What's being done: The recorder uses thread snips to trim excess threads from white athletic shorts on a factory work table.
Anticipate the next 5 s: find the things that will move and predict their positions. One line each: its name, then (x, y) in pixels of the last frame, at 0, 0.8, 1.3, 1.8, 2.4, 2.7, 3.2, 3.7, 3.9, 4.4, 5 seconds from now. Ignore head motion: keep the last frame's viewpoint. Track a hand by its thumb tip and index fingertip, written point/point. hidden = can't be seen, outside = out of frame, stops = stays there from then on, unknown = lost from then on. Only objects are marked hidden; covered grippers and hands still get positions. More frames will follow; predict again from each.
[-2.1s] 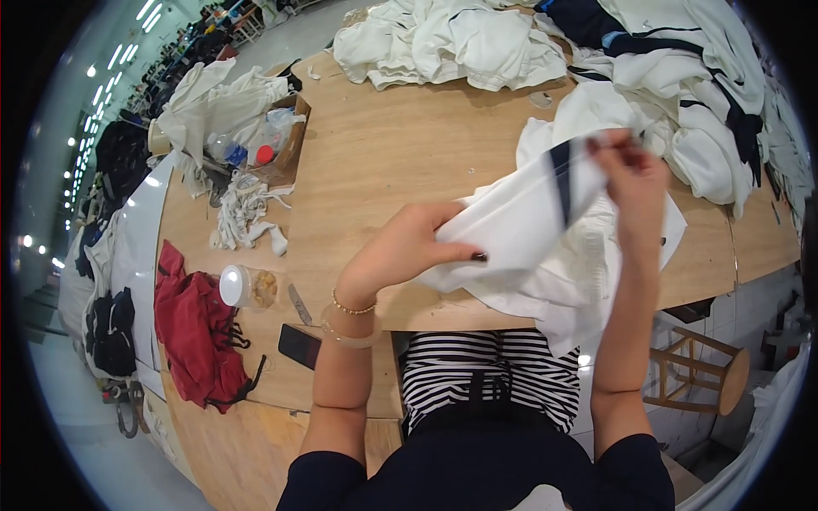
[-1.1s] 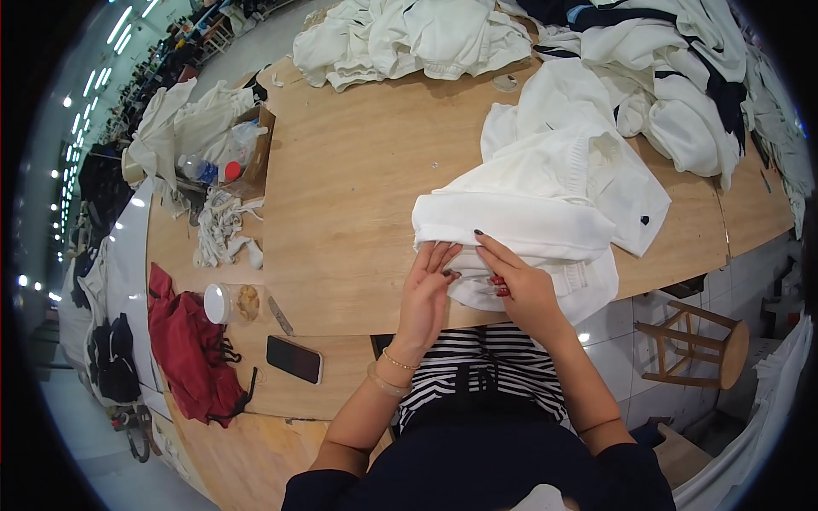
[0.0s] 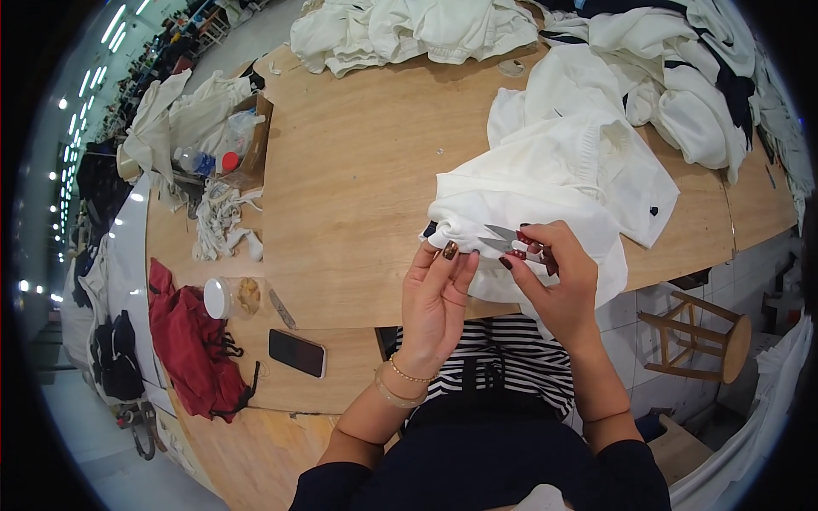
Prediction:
red-handled thread snips: (518, 244) (517, 243) (515, 248) (534, 236) (596, 214) (533, 235) (524, 237) (576, 228) (529, 241) (535, 228) (548, 161)
left hand: (445, 252)/(448, 226) (449, 249)/(456, 232) (454, 254)/(460, 232) (455, 251)/(466, 230) (453, 240)/(465, 221) (457, 241)/(466, 221) (459, 240)/(470, 219) (458, 240)/(467, 219) (458, 238)/(468, 219) (457, 237)/(468, 217) (458, 220)/(453, 204)
right hand: (510, 258)/(526, 234) (509, 257)/(525, 234) (509, 258)/(522, 240) (517, 250)/(528, 229) (567, 202)/(569, 197) (517, 248)/(534, 226) (508, 251)/(528, 229) (549, 231)/(562, 211) (518, 251)/(534, 230) (508, 242)/(528, 218) (523, 173)/(522, 180)

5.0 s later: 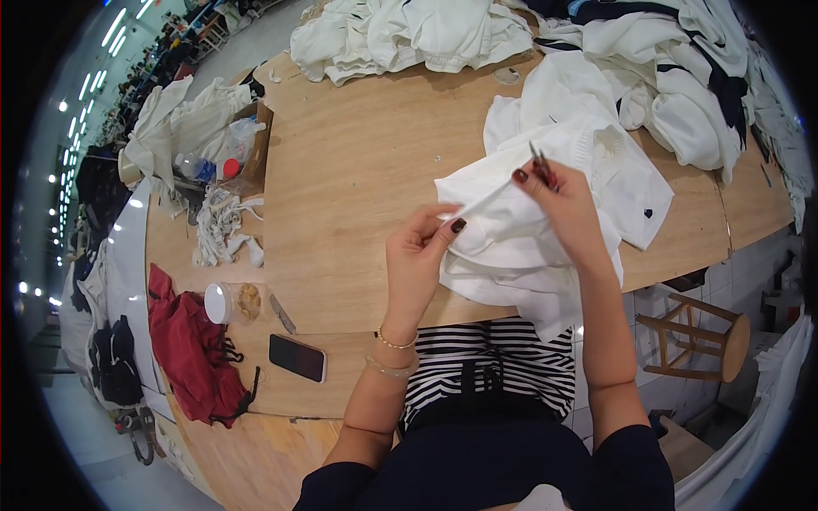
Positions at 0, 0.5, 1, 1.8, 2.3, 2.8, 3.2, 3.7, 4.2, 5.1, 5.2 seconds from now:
white athletic shorts with navy stripe: (527, 230) (522, 229) (526, 233) (526, 237) (525, 238) (525, 236) (533, 220) (529, 221) (531, 222) (557, 223) (558, 223)
red-handled thread snips: (541, 166) (531, 151) (541, 205) (521, 205) (520, 207) (516, 205) (502, 244) (523, 204) (502, 211) (694, 214) (694, 214)
left hand: (455, 226)/(450, 210) (450, 228)/(446, 211) (464, 227)/(459, 199) (463, 225)/(460, 198) (465, 226)/(463, 199) (462, 224)/(461, 200) (445, 221)/(442, 205) (449, 217)/(447, 205) (453, 216)/(452, 205) (494, 262)/(501, 237) (494, 259)/(498, 235)
right hand: (517, 178)/(516, 185) (512, 166)/(511, 161) (505, 215)/(503, 206) (526, 218)/(524, 198) (523, 221)/(523, 201) (522, 216)/(522, 194) (486, 247)/(479, 210) (514, 217)/(521, 192) (505, 223)/(512, 198) (673, 202)/(674, 197) (671, 202)/(672, 197)

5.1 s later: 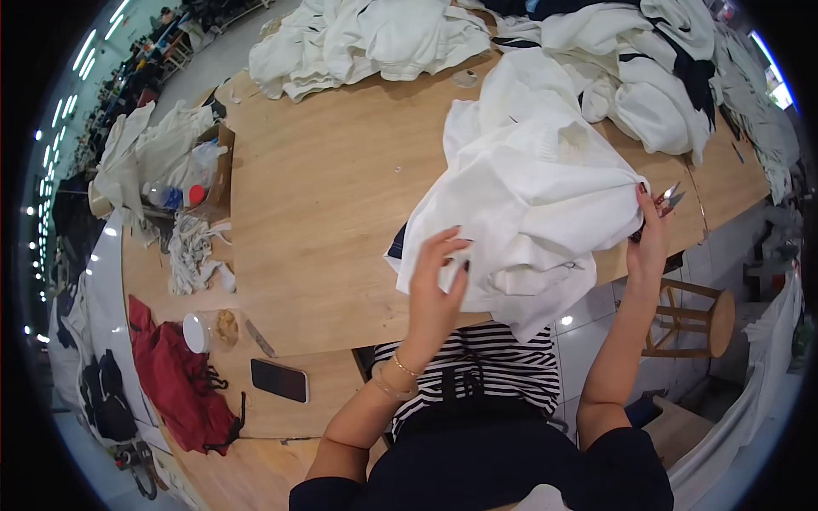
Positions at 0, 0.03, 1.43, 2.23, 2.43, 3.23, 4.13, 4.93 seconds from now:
white athletic shorts with navy stripe: (524, 224) (525, 224) (582, 252) hidden hidden outside outside outside
red-handled thread snips: (665, 202) (664, 202) (746, 176) hidden hidden (625, 63) outside hidden
left hand: (462, 270)/(466, 245) (462, 267)/(464, 242) (493, 254)/(507, 275) (315, 216)/(330, 185) (369, 223)/(383, 203) (514, 70)/(519, 59) outside outside
right hand: (642, 192)/(643, 187) (640, 192)/(641, 187) (728, 179)/(685, 187) unknown

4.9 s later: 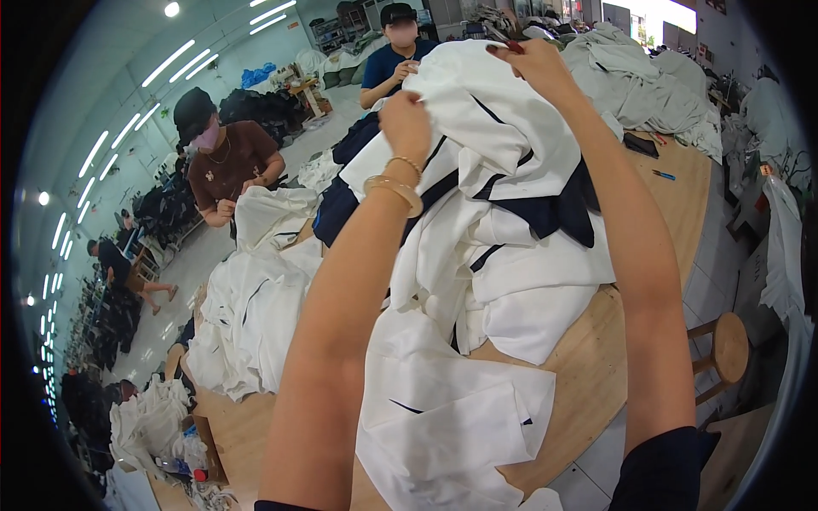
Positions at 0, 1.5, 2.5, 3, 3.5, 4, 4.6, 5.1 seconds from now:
white athletic shorts with navy stripe: (492, 112) (499, 104) (474, 158) stops
white athletic shorts with navy stripe: (441, 415) (441, 415) (441, 415) (447, 421) outside outside outside outside
red-handled thread snips: (511, 47) (450, 107) (482, 410) (465, 438) (449, 464) (434, 486) (363, 451) hidden
left hand: (424, 103)/(423, 99) (416, 118)/(413, 118) (415, 504)/(403, 493) (421, 500)/(407, 484) outside outside outside/(325, 503) outside
right hand: (490, 55)/(509, 67) (458, 109)/(459, 98) (471, 414)/(461, 415) (395, 410)/(401, 403) (372, 494)/(380, 481) (426, 489)/(421, 485) (368, 470)/(362, 462) outside

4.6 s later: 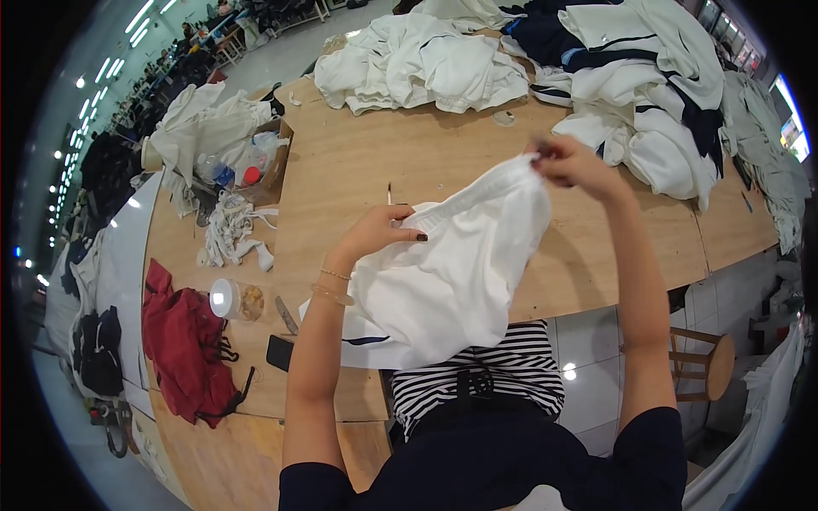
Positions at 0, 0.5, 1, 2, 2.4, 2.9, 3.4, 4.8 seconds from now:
white athletic shorts with navy stripe: (447, 275) (468, 175) (440, 282) (472, 315) (474, 301) (462, 301) (475, 314) (474, 321)
red-handled thread snips: (543, 149) hidden hidden (511, 250) (516, 240) (506, 248) (509, 257) (487, 262)
left hand: (420, 232)/(415, 227) (301, 104)/(290, 107) (125, 269)/(135, 228) (455, 285)/(455, 256) (453, 240)/(445, 207) (447, 248)/(451, 228) (458, 267)/(464, 252) (462, 273)/(475, 261)
right hand: (532, 172)/(527, 166) (714, 104)/(707, 105) unknown

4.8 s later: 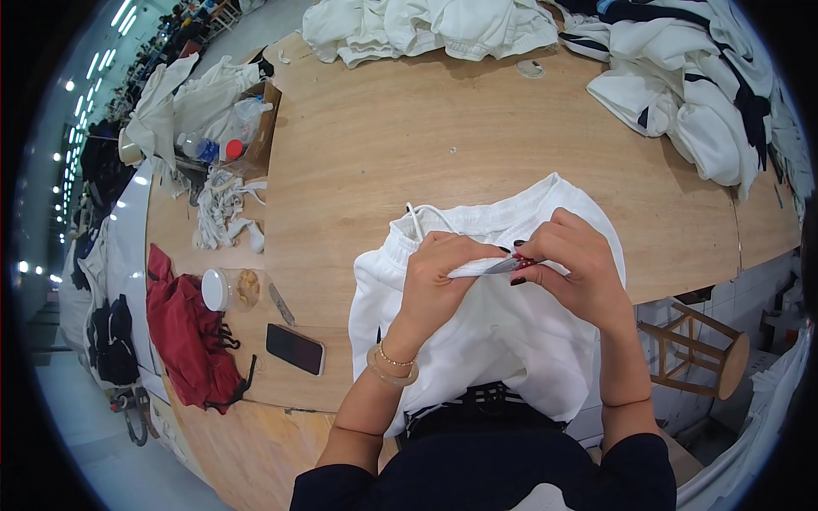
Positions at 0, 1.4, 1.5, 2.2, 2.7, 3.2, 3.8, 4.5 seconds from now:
white athletic shorts with navy stripe: (492, 313) (480, 245) (480, 236) (484, 245) (472, 251) stops
red-handled thread snips: (514, 262) (670, 92) (672, 77) (602, 244) (598, 240) (597, 242) (574, 250) (572, 247)
left hand: (481, 266)/(498, 255) (306, 140)/(299, 174) (316, 133)/(302, 157) (436, 276)/(417, 241) (443, 273)/(420, 241) (442, 276)/(422, 241) (430, 291)/(414, 255) unknown
right hand: (516, 280)/(529, 259) (654, 100)/(649, 100) (655, 87)/(648, 85) (598, 250)/(582, 229) (593, 234)/(584, 218) (594, 234)/(587, 218) (572, 253)/(568, 234) (571, 251)/(567, 229)

